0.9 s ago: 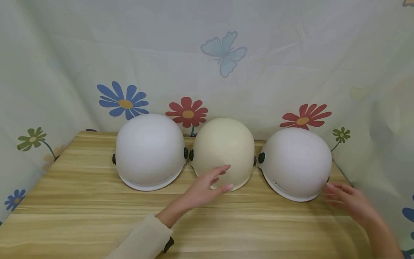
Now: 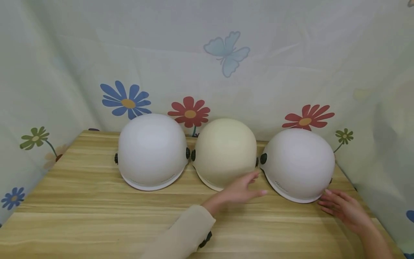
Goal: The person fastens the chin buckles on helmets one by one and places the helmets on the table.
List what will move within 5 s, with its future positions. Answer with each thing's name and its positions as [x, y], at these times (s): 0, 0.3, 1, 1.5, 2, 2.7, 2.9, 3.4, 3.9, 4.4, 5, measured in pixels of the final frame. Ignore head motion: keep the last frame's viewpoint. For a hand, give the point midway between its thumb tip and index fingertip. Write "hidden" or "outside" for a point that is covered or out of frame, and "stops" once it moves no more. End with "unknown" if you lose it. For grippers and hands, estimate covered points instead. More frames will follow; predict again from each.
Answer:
white helmet with black chin strap: [298, 165] [298, 165] [299, 165] [298, 165] [297, 157] [299, 153] [299, 153] [297, 151] [296, 154] [291, 156] [292, 158]
left hand: [258, 179] [263, 177] [271, 176] [276, 177] [275, 172] [274, 170] [273, 172] [270, 159] [268, 161] [266, 164] [267, 165]

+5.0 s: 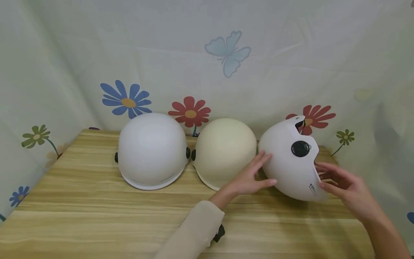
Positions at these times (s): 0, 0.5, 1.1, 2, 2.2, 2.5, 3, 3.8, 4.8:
white helmet with black chin strap: [293, 159] [298, 160] [304, 163] [305, 166] [305, 168] stops
right hand: [309, 172] [295, 181] [287, 190] [295, 184] [316, 166] [332, 155] [336, 151] [340, 155] [356, 146]

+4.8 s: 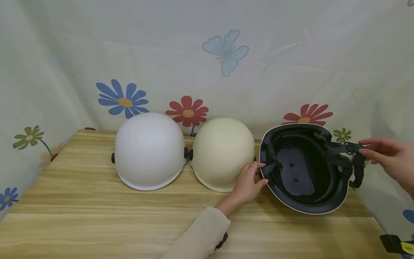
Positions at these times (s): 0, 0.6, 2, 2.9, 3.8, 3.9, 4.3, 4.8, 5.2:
right hand: [351, 145] [324, 157] [343, 169] [320, 178] [303, 183] [301, 183] [296, 182] [294, 182] [302, 176]

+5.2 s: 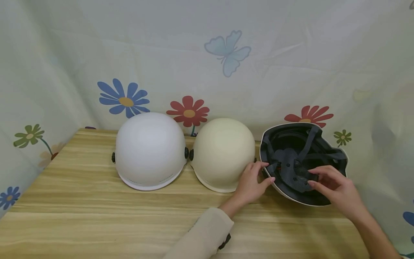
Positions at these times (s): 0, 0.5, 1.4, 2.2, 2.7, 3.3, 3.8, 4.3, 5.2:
left hand: [266, 170] [268, 171] [278, 165] [277, 163] [270, 164] [267, 172] [268, 175] [272, 173] [265, 167]
right hand: [303, 177] [314, 170] [309, 171] [306, 175] [307, 178] [308, 181] [309, 180] [307, 177] [307, 175]

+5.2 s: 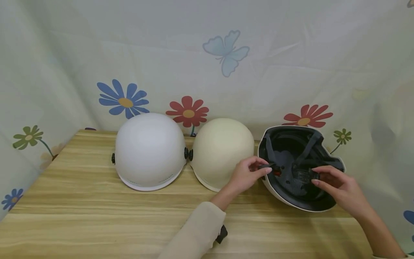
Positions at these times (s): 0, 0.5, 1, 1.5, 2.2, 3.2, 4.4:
left hand: [264, 167] [262, 166] [255, 160] [264, 157] [261, 160] [259, 149] [261, 153]
right hand: [305, 175] [307, 174] [308, 171] [305, 172] [305, 170] [296, 156] [288, 163]

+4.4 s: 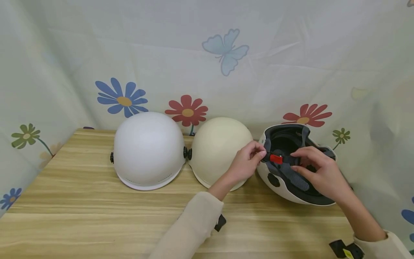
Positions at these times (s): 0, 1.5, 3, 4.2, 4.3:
left hand: [260, 153] [268, 156] [273, 156] [273, 160] [273, 160]

